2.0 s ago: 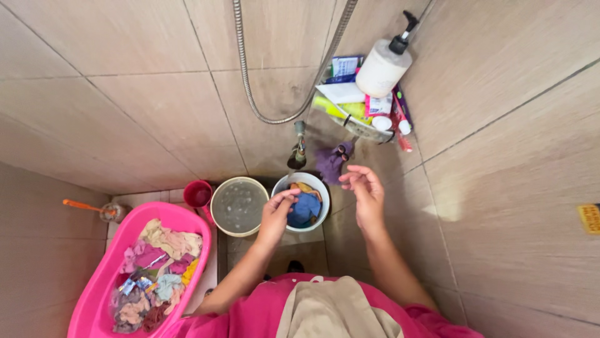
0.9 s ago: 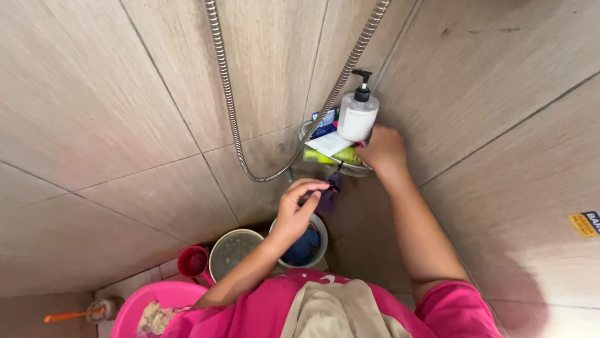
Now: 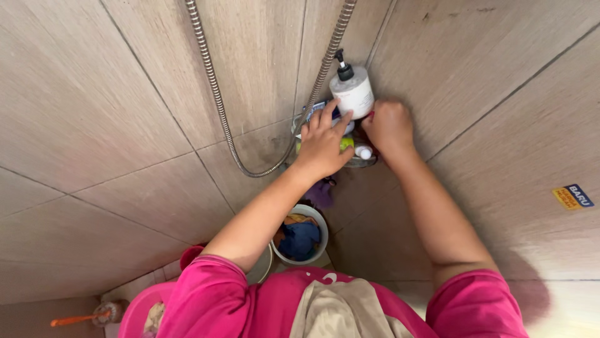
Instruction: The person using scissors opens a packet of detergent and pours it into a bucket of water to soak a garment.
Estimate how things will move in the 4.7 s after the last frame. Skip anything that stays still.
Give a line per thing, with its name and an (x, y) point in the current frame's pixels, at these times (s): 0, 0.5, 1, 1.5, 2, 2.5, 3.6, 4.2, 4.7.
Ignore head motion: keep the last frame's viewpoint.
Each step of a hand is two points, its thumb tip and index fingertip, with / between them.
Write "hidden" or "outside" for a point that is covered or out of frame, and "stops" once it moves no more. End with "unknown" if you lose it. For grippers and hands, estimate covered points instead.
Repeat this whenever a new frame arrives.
pink detergent packet: (369, 115) (380, 114) (314, 204) (272, 233) (250, 247) (250, 251) (261, 245) (264, 250) (277, 251)
black and pink scissors: (330, 188) (330, 188) (330, 188) (323, 184) (314, 188) (313, 209) (277, 253) (282, 253) (287, 250)
left hand: (350, 152)/(350, 113) (352, 147)/(344, 102) (312, 209)/(315, 203) (270, 237)/(272, 232) (249, 251)/(250, 246) (248, 254)/(250, 250) (258, 246)/(259, 241) (262, 250)/(261, 243) (274, 250)/(273, 245)
right hand: (370, 117)/(377, 115) (396, 119)/(404, 116) (350, 215)/(347, 204) (330, 191)/(331, 188) (328, 188)/(326, 194) (329, 202)/(329, 212) (295, 253)/(294, 245) (303, 249)/(302, 246) (307, 246)/(304, 246)

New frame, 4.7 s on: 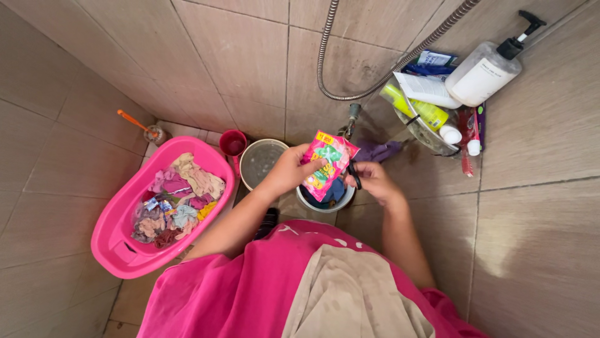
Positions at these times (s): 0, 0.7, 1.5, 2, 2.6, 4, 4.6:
pink detergent packet: (327, 165) (328, 169) (325, 175) (324, 174) (323, 175) (343, 155) (336, 153)
black and pink scissors: (352, 169) (356, 169) (363, 182) (361, 174) (365, 176) (472, 169) (389, 175)
left hand: (325, 162)/(325, 157) (329, 168)/(332, 164) (329, 175)/(332, 169) (327, 174)/(328, 167) (326, 177)/(326, 167) (341, 154)/(343, 153) (334, 152)/(337, 148)
right hand: (349, 180)/(345, 178) (352, 179)/(351, 177) (361, 197)/(367, 183) (358, 191)/(368, 183) (363, 192)/(376, 191) (465, 180)/(474, 171) (391, 184)/(398, 177)

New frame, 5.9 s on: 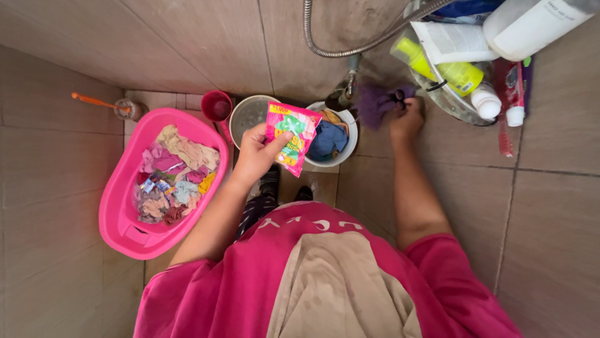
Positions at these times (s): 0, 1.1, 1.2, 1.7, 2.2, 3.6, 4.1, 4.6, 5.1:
pink detergent packet: (292, 137) (262, 113) (268, 110) (286, 116) (283, 122) (300, 131) (299, 128) stops
black and pink scissors: (397, 100) (369, 78) (369, 78) hidden hidden hidden hidden hidden hidden
blue and orange garment: (327, 137) (327, 137) (333, 140) (340, 160) (351, 162) (346, 155) (350, 141) stops
left hand: (289, 136)/(290, 133) (258, 115)/(261, 115) (263, 113)/(264, 111) (282, 118)/(285, 118) (280, 124)/(281, 124) (292, 133)/(294, 129) (292, 129)/(293, 126) stops
right hand: (400, 106)/(407, 100) (313, 148)/(323, 133) (315, 141)/(329, 124) (313, 151)/(315, 135) (326, 144)/(334, 131) (325, 145)/(319, 129) (336, 132)/(335, 122) (315, 145)/(316, 139) (321, 143)/(320, 136)

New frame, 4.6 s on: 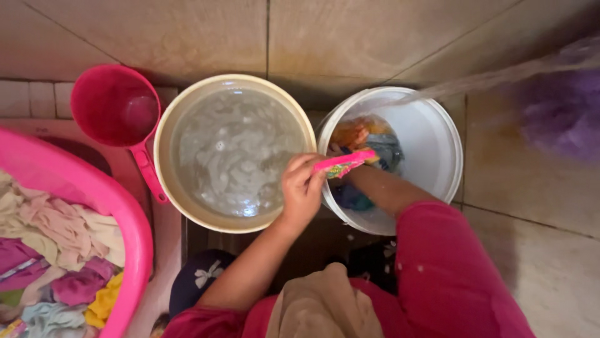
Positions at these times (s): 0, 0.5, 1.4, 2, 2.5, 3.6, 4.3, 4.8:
pink detergent packet: (344, 163) (348, 167) (335, 156) (336, 157) (332, 154) (339, 154) (341, 152) (353, 145)
blue and orange garment: (364, 160) (369, 159) (361, 157) (360, 157) (364, 157) (356, 160) (377, 191) (377, 191)
left hand: (324, 168)/(327, 161) (328, 169)/(334, 162) (323, 157)/(321, 155) (323, 160)/(322, 158) (321, 156)/(321, 154) (325, 158)/(324, 154) (326, 155)/(324, 151) (343, 146)/(346, 140)
right hand: (328, 177)/(327, 166) (334, 171)/(330, 157) (366, 192)/(350, 156) (338, 151)/(340, 139) (325, 187)/(320, 159) (357, 152)/(357, 148) (505, 79)/(517, 71) unknown

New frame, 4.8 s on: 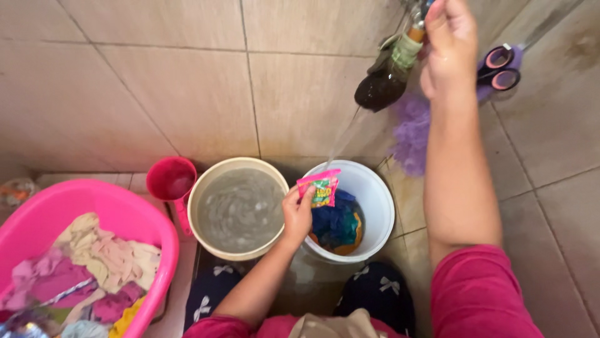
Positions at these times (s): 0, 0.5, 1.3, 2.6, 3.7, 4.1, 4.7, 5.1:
pink detergent packet: (319, 189) (315, 190) (367, 190) (367, 197) (375, 195) (374, 194) (375, 195) (371, 200)
left hand: (312, 189)/(315, 186) (308, 187)/(314, 185) (347, 194)/(345, 180) (355, 197)/(350, 190) (352, 195)/(350, 193) (366, 199)/(358, 198) stops
right hand: (438, 6)/(429, 10) (459, 61)/(472, 41) (376, 192)/(372, 176) (379, 200)/(381, 190) (378, 197)/(385, 185) (373, 196)/(381, 184) (386, 192)/(384, 182) (377, 195)/(382, 187)

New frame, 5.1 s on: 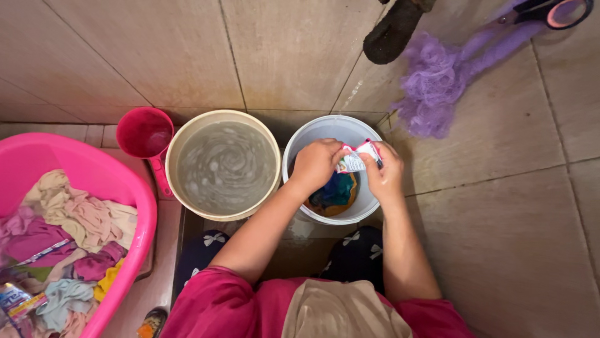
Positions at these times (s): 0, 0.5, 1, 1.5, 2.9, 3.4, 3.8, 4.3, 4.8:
pink detergent packet: (357, 157) (358, 155) (364, 152) (358, 153) (350, 149) (348, 150) (347, 151) (347, 155) (355, 145)
left hand: (350, 152)/(341, 155) (344, 152)/(348, 149) (347, 145)/(347, 144) (340, 149)/(342, 147) (331, 146)/(332, 143) (335, 151)/(333, 148) (331, 150)/(332, 147) (332, 152)/(331, 149) (340, 149)/(336, 150)
right hand: (364, 152)/(369, 143) (361, 147)/(367, 143) (367, 156)/(373, 144) (364, 154)/(368, 144) (355, 149)/(359, 142) (350, 150)/(354, 143) (350, 152)/(354, 144) (350, 156)/(352, 149) (360, 153)/(366, 141)

